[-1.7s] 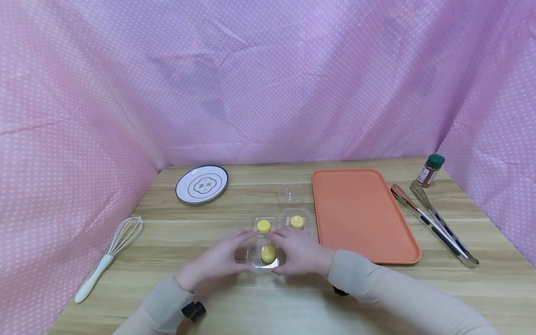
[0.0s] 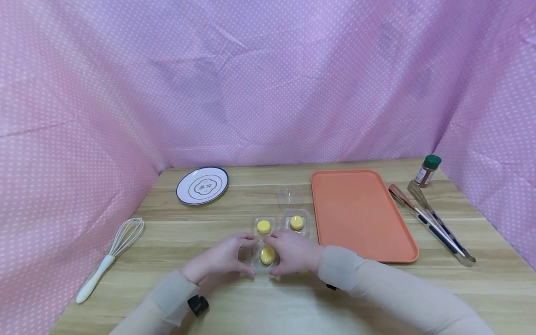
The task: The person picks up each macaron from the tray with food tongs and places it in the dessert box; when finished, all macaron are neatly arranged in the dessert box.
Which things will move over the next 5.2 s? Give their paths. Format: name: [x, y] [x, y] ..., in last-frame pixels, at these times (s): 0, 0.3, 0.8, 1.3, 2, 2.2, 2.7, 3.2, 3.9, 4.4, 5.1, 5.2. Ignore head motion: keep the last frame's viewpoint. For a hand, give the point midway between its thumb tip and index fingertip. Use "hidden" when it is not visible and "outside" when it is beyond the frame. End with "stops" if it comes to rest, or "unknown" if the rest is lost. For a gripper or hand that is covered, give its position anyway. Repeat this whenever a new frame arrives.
right hand: [265, 262] [265, 262] [263, 261] [264, 258] [291, 211] [297, 204] [301, 199] [298, 199] [293, 202] [296, 199] [294, 195] [295, 194]

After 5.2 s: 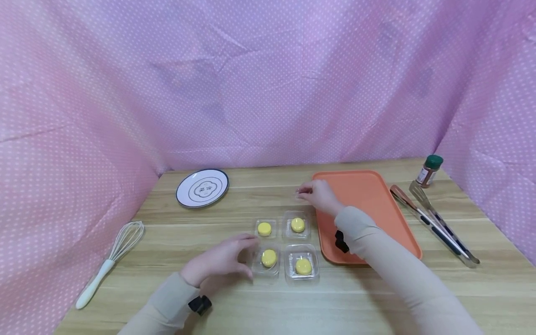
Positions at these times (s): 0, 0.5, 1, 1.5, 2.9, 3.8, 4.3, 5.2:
clear plastic dessert box lid: [289, 194] [288, 191] [280, 195] [277, 198] [267, 213] [263, 222] stops
left hand: [255, 261] [253, 233] [261, 212] [268, 209] [256, 216] [258, 222] stops
right hand: [295, 196] [293, 190] [286, 191] [284, 192] [270, 211] [267, 224] [267, 227] [269, 229]

